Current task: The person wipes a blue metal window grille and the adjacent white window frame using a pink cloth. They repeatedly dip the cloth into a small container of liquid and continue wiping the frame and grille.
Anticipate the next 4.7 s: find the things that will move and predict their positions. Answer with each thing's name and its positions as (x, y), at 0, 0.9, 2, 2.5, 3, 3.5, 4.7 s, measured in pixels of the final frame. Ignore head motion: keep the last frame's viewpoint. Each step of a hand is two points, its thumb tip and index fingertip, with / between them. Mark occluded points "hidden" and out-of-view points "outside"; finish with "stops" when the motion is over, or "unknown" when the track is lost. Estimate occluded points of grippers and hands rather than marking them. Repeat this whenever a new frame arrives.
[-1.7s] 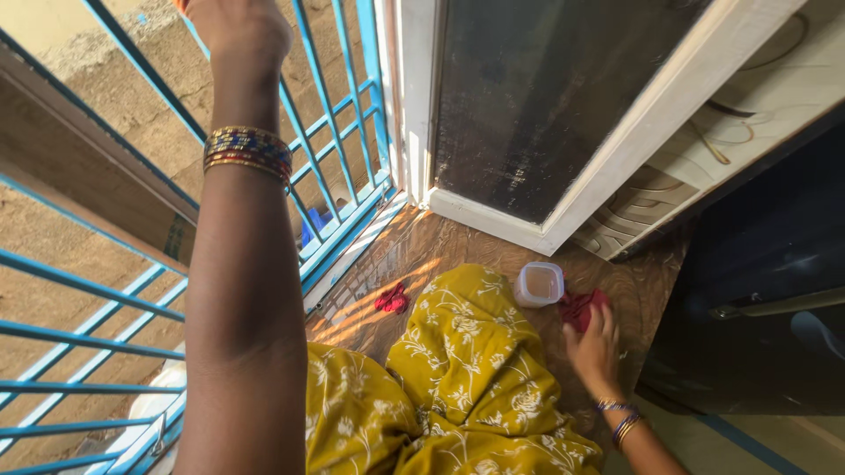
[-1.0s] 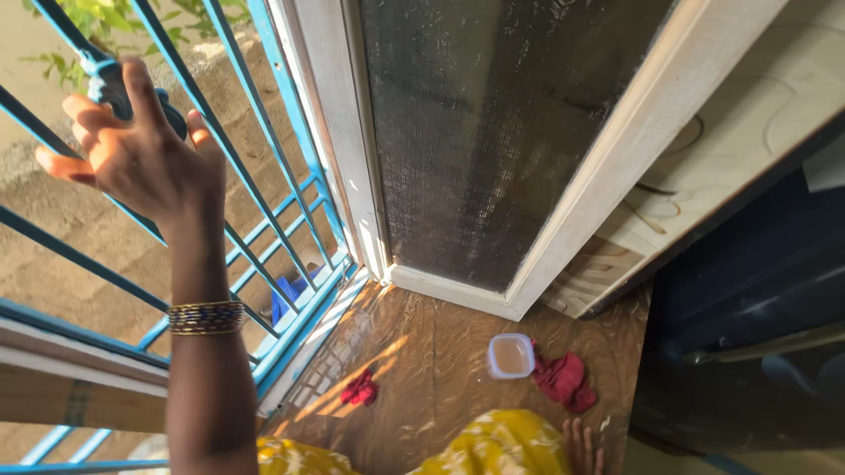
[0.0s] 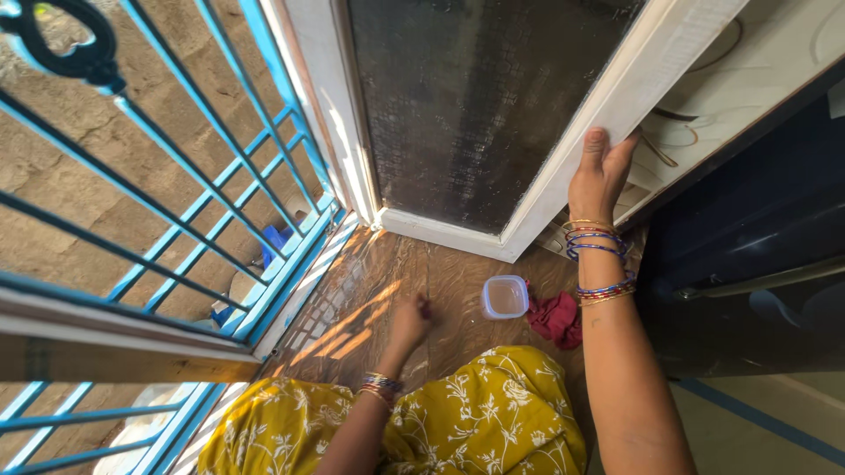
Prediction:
small red cloth: (424, 307) (485, 274) (119, 418) outside outside (126, 294) outside
white-framed window shutter with patterned glass: (482, 112) (485, 78) (243, 131) (134, 127) (149, 91) (23, 87) outside
left hand: (429, 309)/(424, 301) (489, 281)/(488, 269) (239, 356)/(185, 338) (92, 376)/outside (79, 346)/outside (196, 315)/(166, 269) (36, 195)/outside
right hand: (598, 130)/(628, 106) (588, 141)/(606, 120) (271, 341)/(295, 306) (166, 365)/(134, 327) (161, 324)/(138, 287) (198, 283)/(191, 244) outside

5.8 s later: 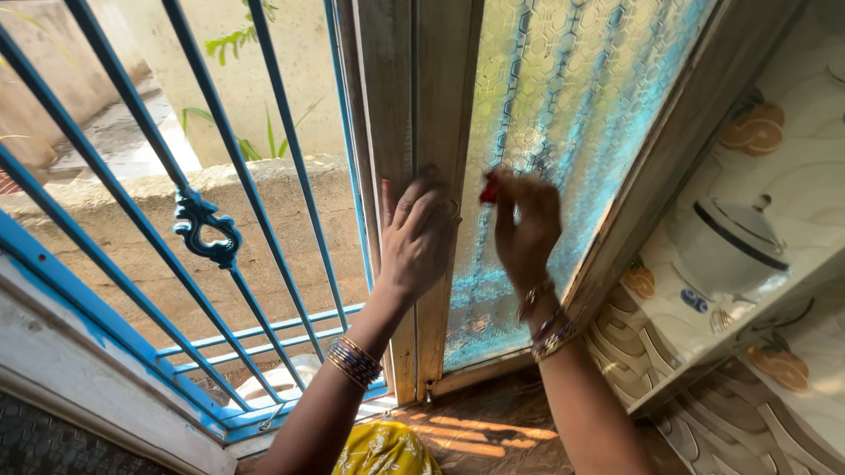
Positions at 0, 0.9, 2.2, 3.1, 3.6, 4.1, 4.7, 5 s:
small red cloth: (492, 189) (490, 216) outside hidden hidden outside outside outside
white-framed window shutter with patterned glass: (548, 158) (553, 153) (560, 116) (571, 45) (569, 54) (586, 1) stops
left hand: (453, 220)/(456, 211) (464, 233)/(474, 213) (481, 243)/(479, 212) (538, 69)/outside (520, 50)/outside outside outside outside
right hand: (500, 181)/(501, 169) (502, 202)/(494, 193) outside unknown

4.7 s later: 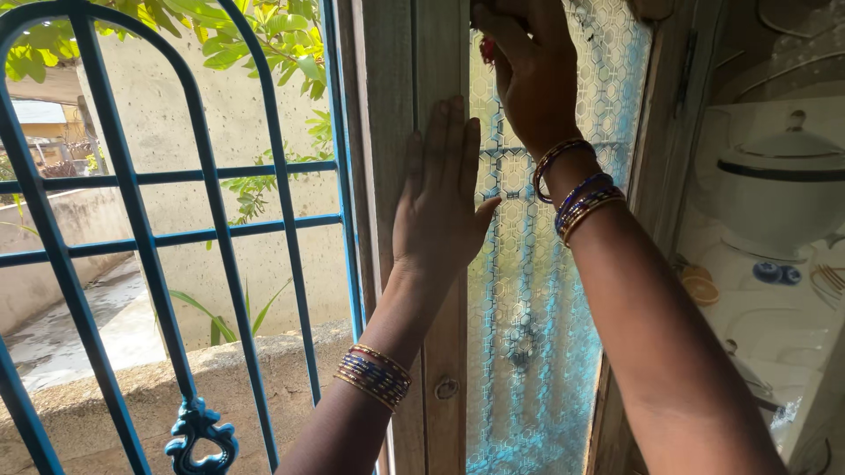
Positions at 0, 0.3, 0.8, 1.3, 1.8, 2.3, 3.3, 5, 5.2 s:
small red cloth: (488, 47) (571, 19) (490, 43) (508, 21) (482, 21) (503, 29) hidden (564, 8) (551, 21)
left hand: (506, 197)/(468, 117) (508, 197)/(467, 118) (507, 195)/(465, 117) (502, 194)/(464, 117) (508, 194)/(469, 118) (506, 195)/(472, 119) (509, 184)/(469, 99) (504, 184)/(468, 107) (504, 184)/(467, 108)
right hand: (492, 38)/(481, 20) outside/(582, 1) (511, 5)/(496, 24) outside/(507, 12) outside outside outside outside/(555, 7) outside

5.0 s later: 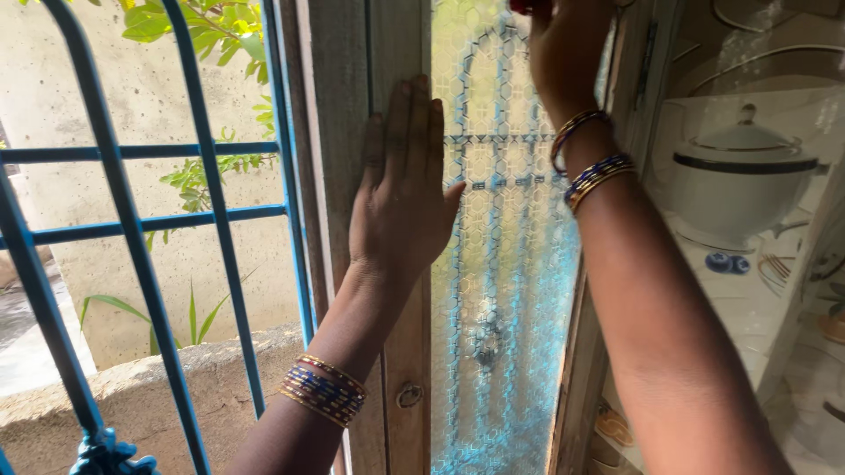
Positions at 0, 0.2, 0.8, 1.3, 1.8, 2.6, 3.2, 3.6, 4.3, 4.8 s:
small red cloth: (526, 5) (514, 17) (480, 51) (450, 82) (446, 165) (548, 66) (446, 31) (597, 158) (572, 107) (517, 81)
left hand: (469, 184)/(430, 102) (469, 184)/(430, 103) (463, 180)/(424, 98) (431, 184)/(419, 120) (430, 243)/(423, 175) (419, 244)/(417, 184) (415, 245)/(415, 182) (414, 238)/(414, 179) (420, 249)/(416, 190) (431, 248)/(424, 188)
right hand: outside/(517, 4) outside (523, 13)/(519, 15) (446, 152)/(442, 90) (429, 244)/(446, 182) (537, 115)/(534, 72) (437, 89)/(451, 21) (549, 213)/(593, 160) (536, 140)/(573, 100) (504, 148)/(510, 95)

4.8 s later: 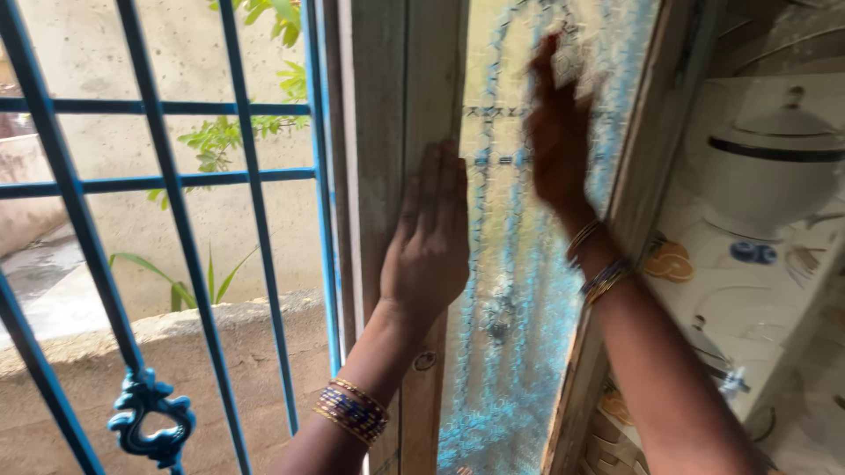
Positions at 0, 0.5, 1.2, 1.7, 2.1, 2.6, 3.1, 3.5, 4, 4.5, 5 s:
small red cloth: (548, 47) (561, 126) (574, 210) (558, 127) (486, 101) (606, 2) (610, 83) (613, 136) (490, 249) (518, 178) (591, 71)
left hand: (455, 219)/(450, 159) (456, 213)/(444, 157) (443, 214)/(437, 157) (442, 213)/(438, 155) (445, 217)/(439, 159) (446, 216)/(437, 160) (437, 214)/(433, 158) (440, 208)/(435, 152) (429, 211)/(438, 146) (436, 241)/(441, 184) (429, 244)/(439, 188)
right hand: (531, 119)/(539, 62) (486, 6)/(490, 3) (560, 237)/(585, 195) (524, 175)/(549, 121) (481, 172)/(497, 108) (546, 54)/outside (565, 23)/(573, 55) (577, 170)/(627, 118) (483, 285)/(481, 251) (483, 233)/(494, 193) (518, 137)/(568, 72)

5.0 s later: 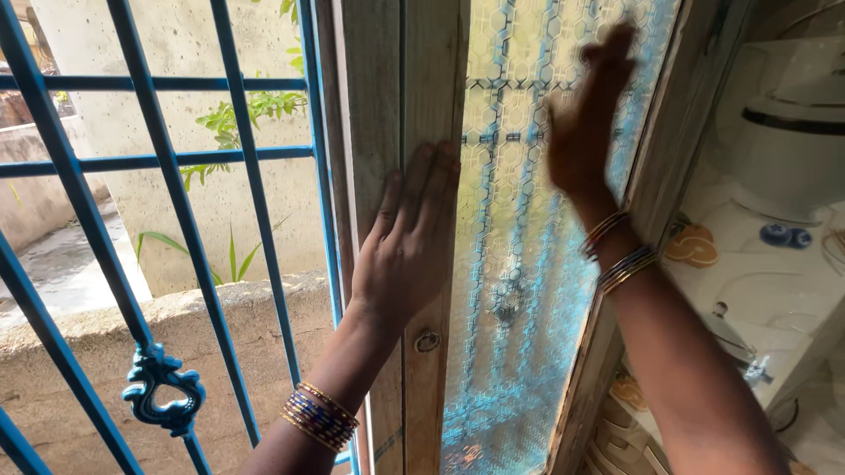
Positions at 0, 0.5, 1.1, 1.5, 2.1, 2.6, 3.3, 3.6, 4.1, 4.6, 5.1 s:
small red cloth: (610, 47) (531, 205) (466, 332) (481, 236) (504, 192) (501, 164) (503, 100) (636, 56) (530, 0) (659, 80) outside
left hand: (436, 220)/(447, 164) (437, 215)/(448, 160) (441, 204)/(449, 158) (445, 225)/(452, 178) (466, 324)/(460, 278) (469, 323)/(457, 277) (494, 238)/(460, 171) (491, 212)/(464, 148) (476, 207)/(462, 148) (473, 205)/(459, 147) (478, 213)/(463, 156)
right hand: (531, 116)/(586, 48) (485, 57)/outside (439, 380)/(468, 319) (447, 303)/(494, 240) (469, 263)/(499, 210) (479, 245)/(508, 176) (465, 164)/(494, 105) (594, 81)/(646, 32) (503, 30)/outside (597, 141)/(657, 80) (528, 8)/outside

